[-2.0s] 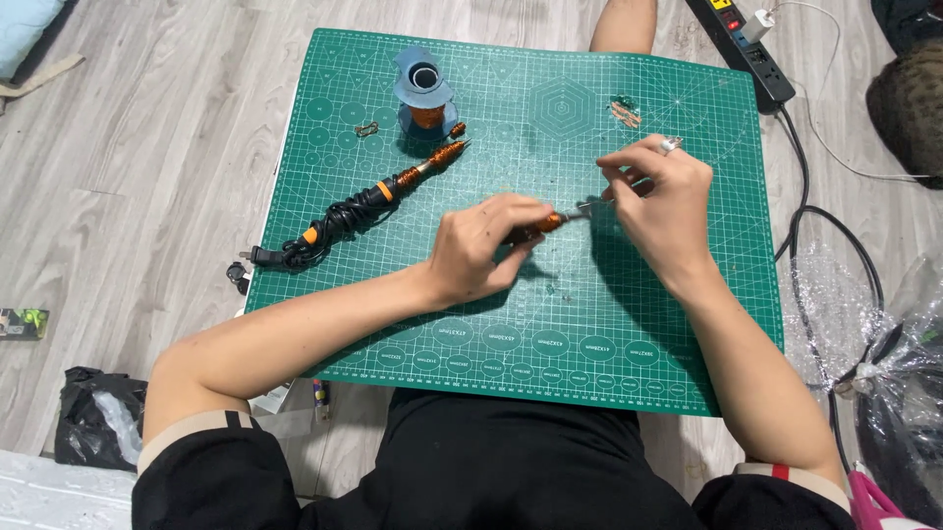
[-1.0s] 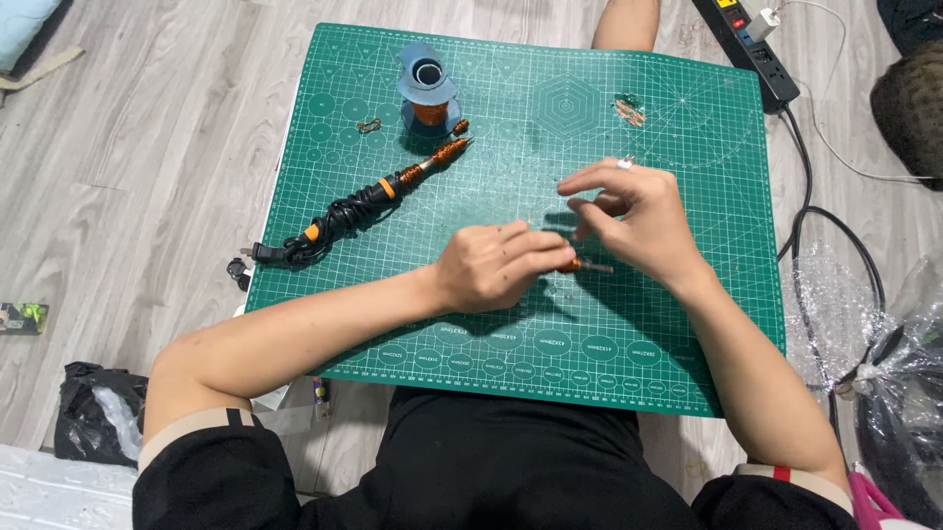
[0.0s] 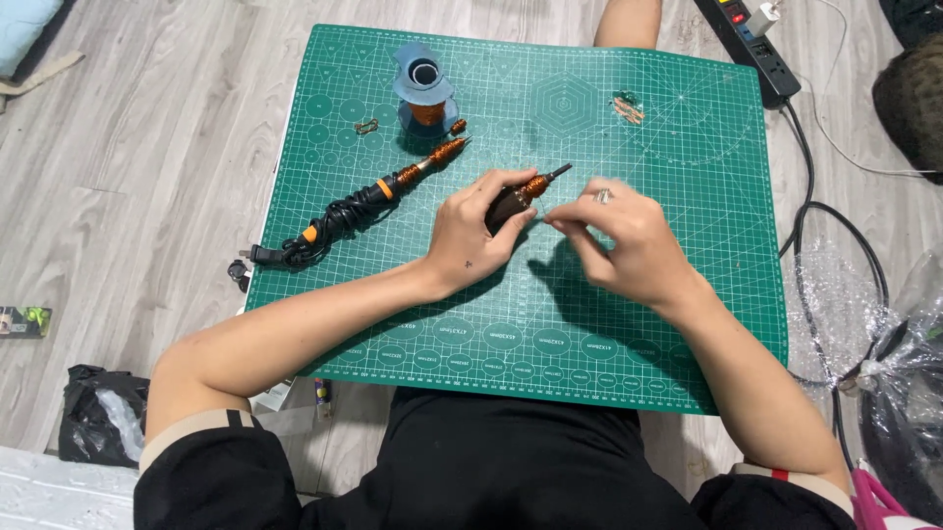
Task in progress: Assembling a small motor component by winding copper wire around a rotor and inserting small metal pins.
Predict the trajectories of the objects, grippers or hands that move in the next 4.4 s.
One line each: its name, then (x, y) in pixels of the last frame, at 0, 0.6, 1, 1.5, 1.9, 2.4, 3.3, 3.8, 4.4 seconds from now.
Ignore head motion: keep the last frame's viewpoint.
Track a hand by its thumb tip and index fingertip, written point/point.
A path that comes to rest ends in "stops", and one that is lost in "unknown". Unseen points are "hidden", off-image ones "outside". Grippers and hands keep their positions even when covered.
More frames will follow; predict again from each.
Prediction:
motor rotor with copper windings: (510, 203) (520, 220) (529, 229) (532, 239) (527, 232) (531, 240) (506, 205) (521, 230) (527, 241)
left hand: (533, 209)/(535, 173) (537, 226)/(550, 198) (537, 238)/(552, 213) (548, 239)/(568, 227) (545, 237)/(554, 216) (550, 243)/(557, 226) (531, 205)/(532, 177) (540, 233)/(552, 211) (544, 244)/(562, 223)
right hand: (563, 212)/(553, 225) (568, 213)/(549, 219) (581, 204)/(562, 214) (589, 198)/(577, 199) (581, 198)/(574, 195) (584, 199)/(575, 197) (564, 218)/(562, 220) (572, 197)/(568, 205) (569, 207)/(572, 203)

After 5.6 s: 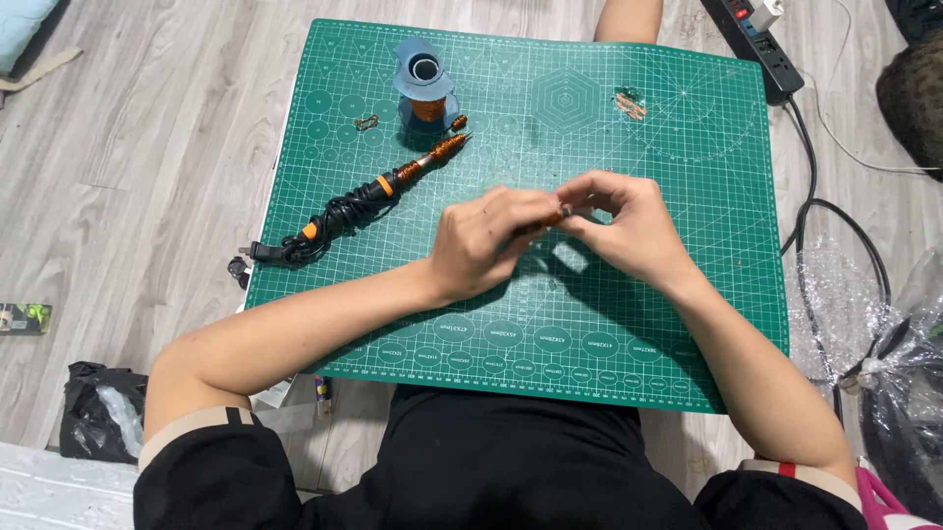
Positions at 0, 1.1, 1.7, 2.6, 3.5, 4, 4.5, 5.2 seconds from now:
motor rotor with copper windings: (525, 230) (519, 233) (528, 293) (531, 299) (533, 309) (536, 330) (528, 284) (539, 308)
left hand: (542, 223)/(558, 207) (561, 248)/(575, 243) (564, 347)/(562, 339) (563, 349)/(564, 342) (555, 360)/(555, 357) (553, 375)/(548, 370) (554, 332)/(561, 334) (553, 357)/(569, 356)
right hand: (559, 219)/(550, 201) (585, 196)/(586, 207) (523, 236)/(524, 226) (526, 230)/(515, 233) (524, 252)/(516, 236) (533, 235)/(534, 225) (599, 199)/(597, 200) (531, 255)/(513, 244)

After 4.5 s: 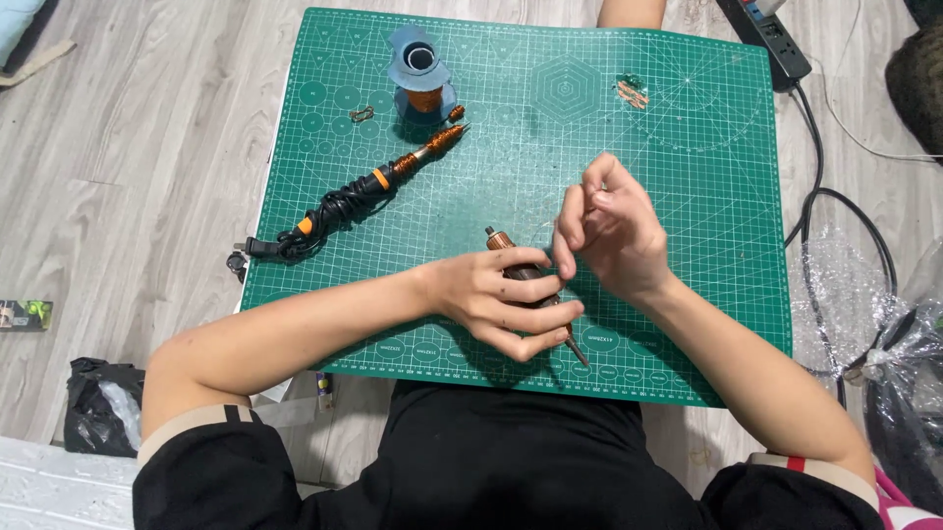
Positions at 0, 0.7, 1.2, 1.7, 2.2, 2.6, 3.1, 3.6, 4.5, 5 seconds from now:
motor rotor with copper windings: (528, 281) (540, 306) (539, 298) (544, 296) (546, 316) (539, 290) (521, 227) (515, 206) (521, 205) (530, 240)
left hand: (555, 331)/(562, 332) (553, 356)/(570, 355) (560, 347)/(569, 346) (562, 345)/(568, 344) (559, 366)/(563, 361) (567, 340)/(568, 337) (558, 249)/(567, 240) (543, 208)/(550, 175) (544, 212)/(551, 178) (540, 252)/(551, 223)
right hand: (601, 192)/(599, 193) (531, 250)/(513, 240) (570, 189)/(581, 195) (544, 235)/(523, 183) (547, 236)/(541, 236) (604, 151)/(599, 158) (562, 200)/(542, 152) (560, 196)/(556, 206) (563, 199)/(569, 213) (554, 208)/(572, 234)

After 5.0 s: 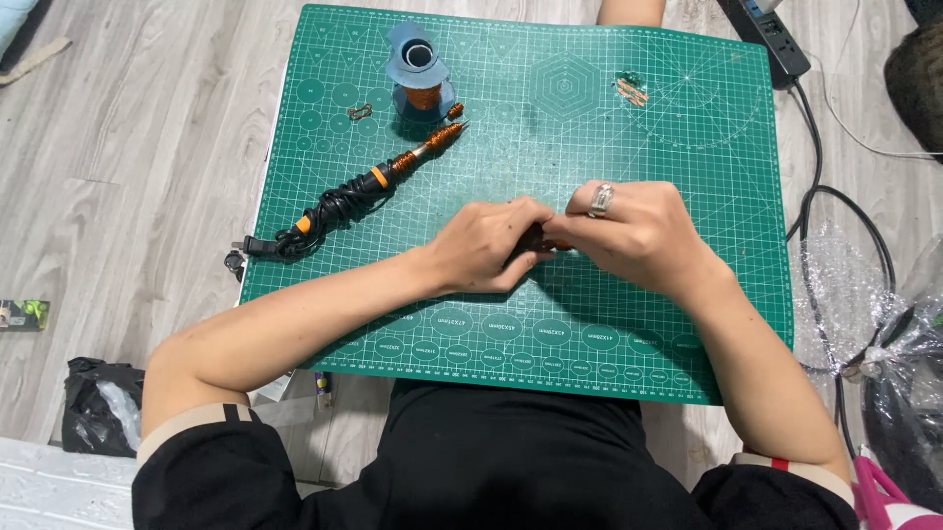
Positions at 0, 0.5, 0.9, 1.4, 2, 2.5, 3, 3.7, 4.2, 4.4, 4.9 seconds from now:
motor rotor with copper windings: (529, 238) (528, 250) (519, 224) (514, 200) (525, 228) (526, 235) (498, 187) (514, 204) (510, 196) (508, 193) (497, 185)
left hand: (540, 250)/(550, 220) (549, 269)/(547, 235) (544, 237)/(556, 201) (539, 204)/(543, 173) (542, 231)/(554, 207) (547, 243)/(563, 216) (524, 189)/(527, 159) (536, 210)/(539, 182) (539, 201)/(539, 172) (539, 199)/(539, 169) (526, 185)/(528, 159)
right hand: (553, 206)/(571, 232) (556, 234)/(580, 212) (556, 196)/(557, 188) (561, 199)/(556, 201) (566, 179)/(573, 199) (575, 176)/(580, 182) (569, 202)/(570, 201) (577, 195)/(568, 193) (566, 194)/(580, 182) (570, 195)/(588, 168) (533, 245)/(540, 250)

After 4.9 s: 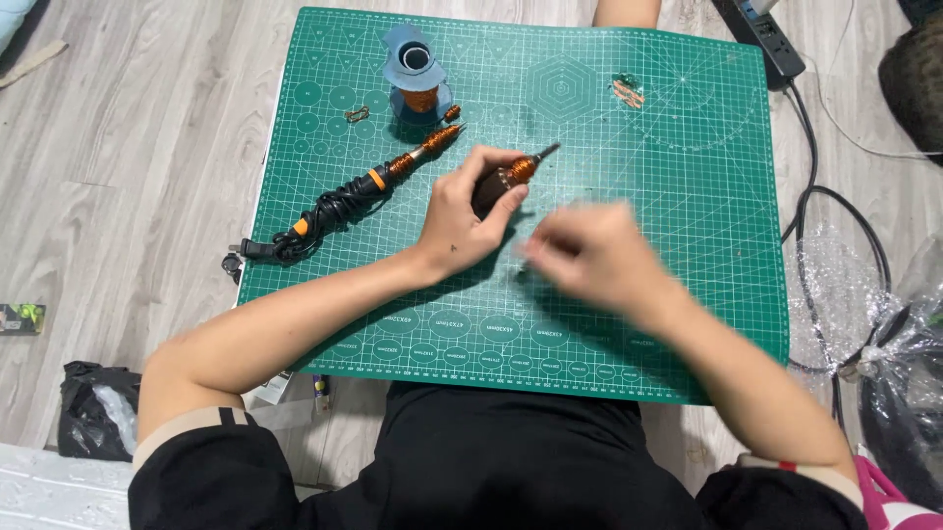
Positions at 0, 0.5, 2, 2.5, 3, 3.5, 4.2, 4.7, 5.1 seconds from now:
motor rotor with copper windings: (494, 185) (489, 182) (502, 195) (505, 196) stops
left hand: (522, 185)/(523, 159) (517, 186)/(517, 159) (535, 200)/(531, 165) (536, 204)/(538, 171) stops
right hand: (529, 245)/(537, 249) outside (539, 208)/(530, 175) (549, 209)/(538, 176) (575, 208)/(554, 185) (560, 206)/(544, 183) (550, 204)/(542, 186) stops

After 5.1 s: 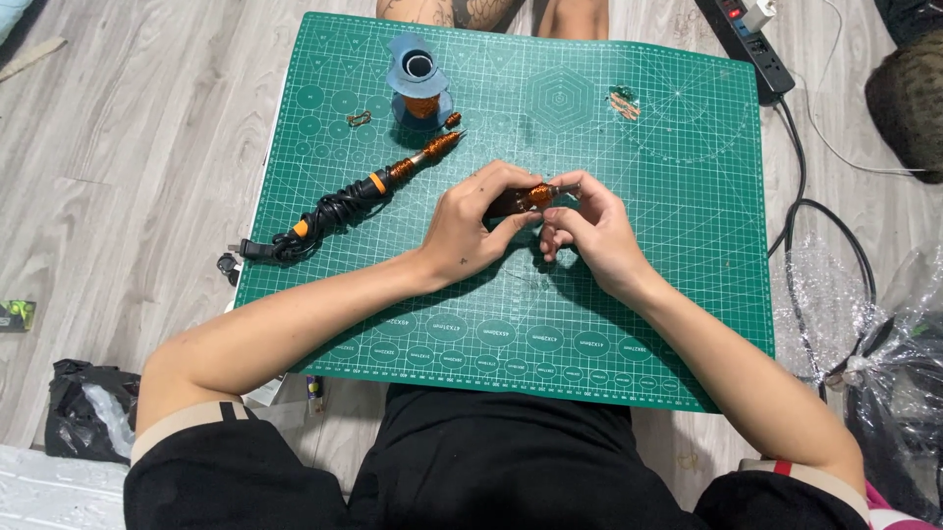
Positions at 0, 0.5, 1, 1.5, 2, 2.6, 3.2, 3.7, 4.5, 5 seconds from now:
motor rotor with copper windings: (510, 202) (506, 200) (503, 197) (494, 186) (528, 246) (524, 243) (503, 204) (509, 217) (519, 239) (507, 212)
left hand: (539, 210)/(538, 181) (536, 208)/(536, 179) (535, 204)/(535, 175) (521, 187)/(519, 159) (547, 252)/(556, 241) (542, 251)/(563, 228) (536, 211)/(542, 178) (538, 228)/(544, 198) (539, 244)/(552, 224) (532, 218)/(542, 193)
right hand: (550, 211)/(543, 193) (551, 209)/(541, 185) (541, 214)/(539, 193) (564, 226)/(548, 217) (574, 238)/(568, 238) (566, 215)/(569, 208) (562, 210)/(546, 205) (563, 203)/(559, 202) (554, 206)/(554, 208) (556, 214)/(558, 217)

